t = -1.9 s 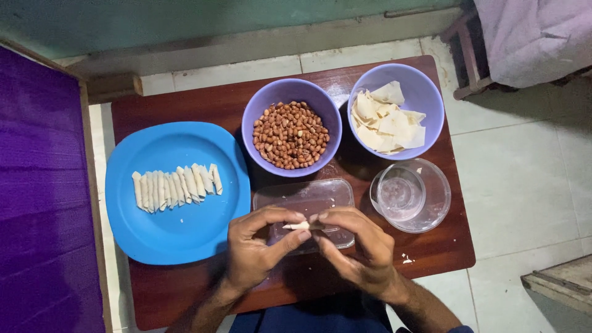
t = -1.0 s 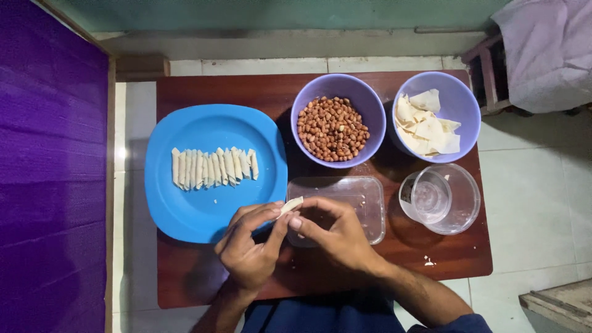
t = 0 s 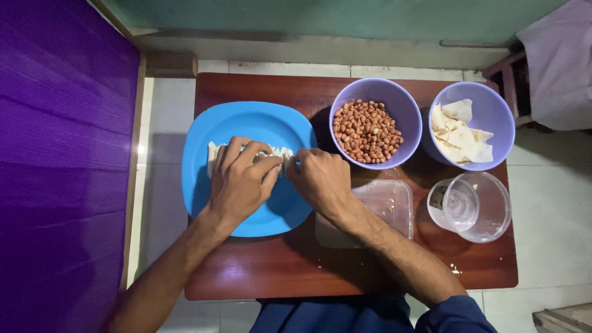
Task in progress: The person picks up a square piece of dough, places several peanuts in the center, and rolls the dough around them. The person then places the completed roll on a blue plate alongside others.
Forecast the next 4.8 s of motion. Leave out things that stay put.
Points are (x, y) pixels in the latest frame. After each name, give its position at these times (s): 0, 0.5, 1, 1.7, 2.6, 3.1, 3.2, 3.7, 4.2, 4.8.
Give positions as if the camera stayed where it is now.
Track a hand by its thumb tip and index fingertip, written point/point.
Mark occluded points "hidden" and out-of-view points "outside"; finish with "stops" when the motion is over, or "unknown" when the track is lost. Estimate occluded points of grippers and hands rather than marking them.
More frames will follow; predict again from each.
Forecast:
square dough sheet: hidden hidden hidden hidden hidden hidden hidden hidden (500, 118) (525, 104)
left hand: (276, 164)/(276, 163) (277, 165)/(276, 164) (278, 166)/(276, 162) (277, 166)/(277, 160) (263, 158)/(266, 144) (285, 141)/(286, 130) (312, 135)/(309, 141) (455, 137)/(455, 126) (452, 126)/(457, 120) (509, 126)/(498, 113)
right hand: (296, 160)/(300, 162) (294, 165)/(301, 171) (293, 163)/(300, 164) (291, 173)/(294, 160) (345, 221)/(342, 211) (441, 227)/(446, 211) (476, 215)/(482, 194) (461, 161)/(461, 136) (513, 128)/(506, 112) (528, 110)/(537, 77)

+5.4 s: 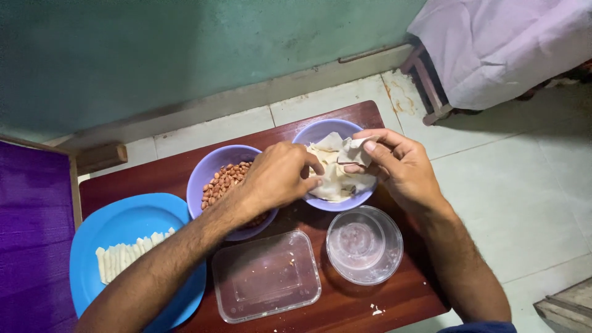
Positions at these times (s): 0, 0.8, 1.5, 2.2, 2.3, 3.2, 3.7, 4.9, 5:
square dough sheet: (354, 152) (336, 146) (325, 150) (343, 167) (342, 168) (337, 179) (340, 179) (310, 276) (300, 291)
left hand: (317, 181)/(318, 175) (325, 146)/(328, 144) (310, 145)/(309, 146) (330, 187)/(334, 167) (330, 183)/(334, 171) (323, 175)/(331, 164) (333, 187)/(335, 135) (305, 277)/(310, 246) (296, 290)/(298, 265)
right hand: (363, 143)/(354, 133) (358, 149)/(353, 139) (333, 185)/(329, 182) (351, 166)/(347, 173) (351, 166)/(348, 173) (346, 182)/(346, 174) (352, 191)/(348, 195) (318, 279)/(316, 273) (310, 293)/(309, 285)

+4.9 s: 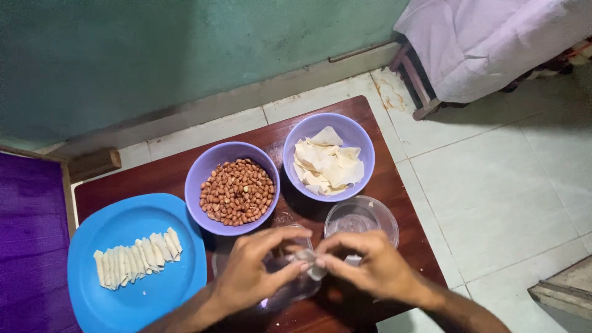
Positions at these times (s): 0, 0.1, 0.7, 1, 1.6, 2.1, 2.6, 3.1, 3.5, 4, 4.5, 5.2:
square dough sheet: (310, 263) (301, 278) (268, 282) (261, 272) (267, 269) (266, 266) (265, 266) (255, 267) (255, 267) (259, 265) (259, 278) (258, 298)
square dough sheet: (344, 169) (344, 169) (344, 169) (344, 169) (340, 171) (327, 141) (315, 183) (268, 279) (272, 274) (282, 266) (283, 265) (276, 291)
left hand: (305, 263)/(308, 233) (296, 277)/(298, 252) (259, 283)/(257, 272) (251, 273)/(247, 256) (261, 279)/(266, 274) (270, 278)/(266, 273) (268, 280)/(264, 275) (255, 293)/(254, 299) (257, 282)/(253, 284) (268, 275)/(247, 254) (260, 278)/(258, 273) (276, 307)/(263, 277)
right hand: (317, 264)/(316, 259) (310, 279)/(309, 271) (279, 285)/(278, 275) (282, 276)/(274, 262) (340, 177)/(337, 162) (331, 143)/(326, 133) (320, 176)/(308, 174) (267, 285)/(265, 273) (273, 275)/(266, 256) (290, 272)/(287, 254) (292, 274)/(289, 253) (280, 295)/(272, 276)

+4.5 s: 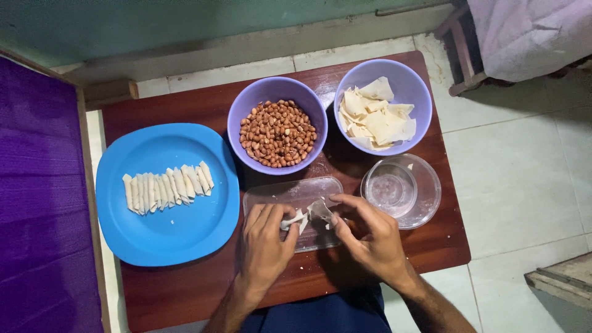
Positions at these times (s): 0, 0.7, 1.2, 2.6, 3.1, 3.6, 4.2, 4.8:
square dough sheet: (294, 221) (299, 237) (304, 241) (292, 232) (298, 226) (302, 222) (304, 228) (305, 221)
square dough sheet: (319, 212) (309, 236) (309, 237) (299, 228) (306, 220) (306, 220) (307, 228) (308, 221)
left hand: (293, 222)/(292, 217) (314, 249)/(303, 219) (302, 232)/(297, 223) (294, 223)/(281, 216) (287, 226)/(280, 207) (290, 223)/(290, 210) (299, 237)/(305, 209) (296, 220)/(296, 203)
right hand: (334, 219)/(333, 199) (318, 238)/(310, 219) (321, 234)/(315, 215) (304, 237)/(310, 235) (313, 231)/(317, 226) (313, 225)/(316, 220) (312, 229)/(312, 224) (314, 222)/(317, 208)

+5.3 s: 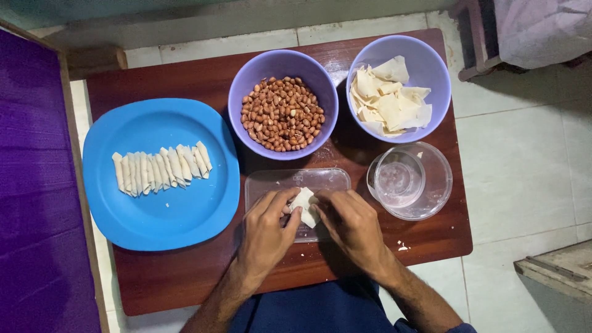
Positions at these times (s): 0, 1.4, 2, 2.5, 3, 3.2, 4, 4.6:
left hand: (299, 208)/(297, 189) (298, 204)/(305, 197) (306, 210)/(304, 200) (304, 214)/(305, 203) (314, 240)/(307, 208) (309, 260)/(305, 209) (309, 256)/(304, 218) (309, 260)/(305, 217)
right hand: (313, 208)/(318, 198) (314, 208)/(319, 187) (324, 218)/(319, 205) (318, 230)/(317, 209) (322, 223)/(314, 209) (319, 232)/(315, 213) (317, 230)/(315, 216) (323, 227)/(316, 215)

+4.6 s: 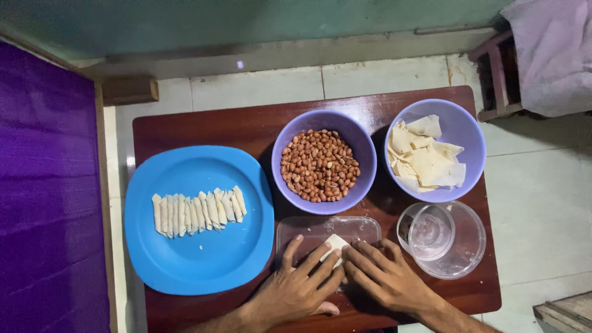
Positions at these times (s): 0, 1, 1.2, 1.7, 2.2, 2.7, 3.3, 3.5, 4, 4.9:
pinch of peanuts: hidden hidden hidden (326, 158) (327, 154) (323, 147) (329, 148) (326, 151) (330, 147) hidden
left hand: (342, 311)/(340, 267) (332, 255)/(321, 228) (312, 205)/(313, 162) (315, 183)/(318, 127) (306, 157)/(309, 145) (306, 162)/(311, 150) (304, 170)/(304, 161) (303, 170)/(301, 163) (295, 165)/(309, 153) (315, 195)/(326, 136)
right hand: (357, 279)/(349, 264) (334, 205)/(306, 149) (321, 193)/(297, 143) (325, 163)/(316, 146) (332, 163)/(323, 147) (332, 152)/(326, 155) (342, 162)/(333, 156) (335, 159)/(324, 159) (329, 172)/(319, 159) (355, 172)/(345, 152)

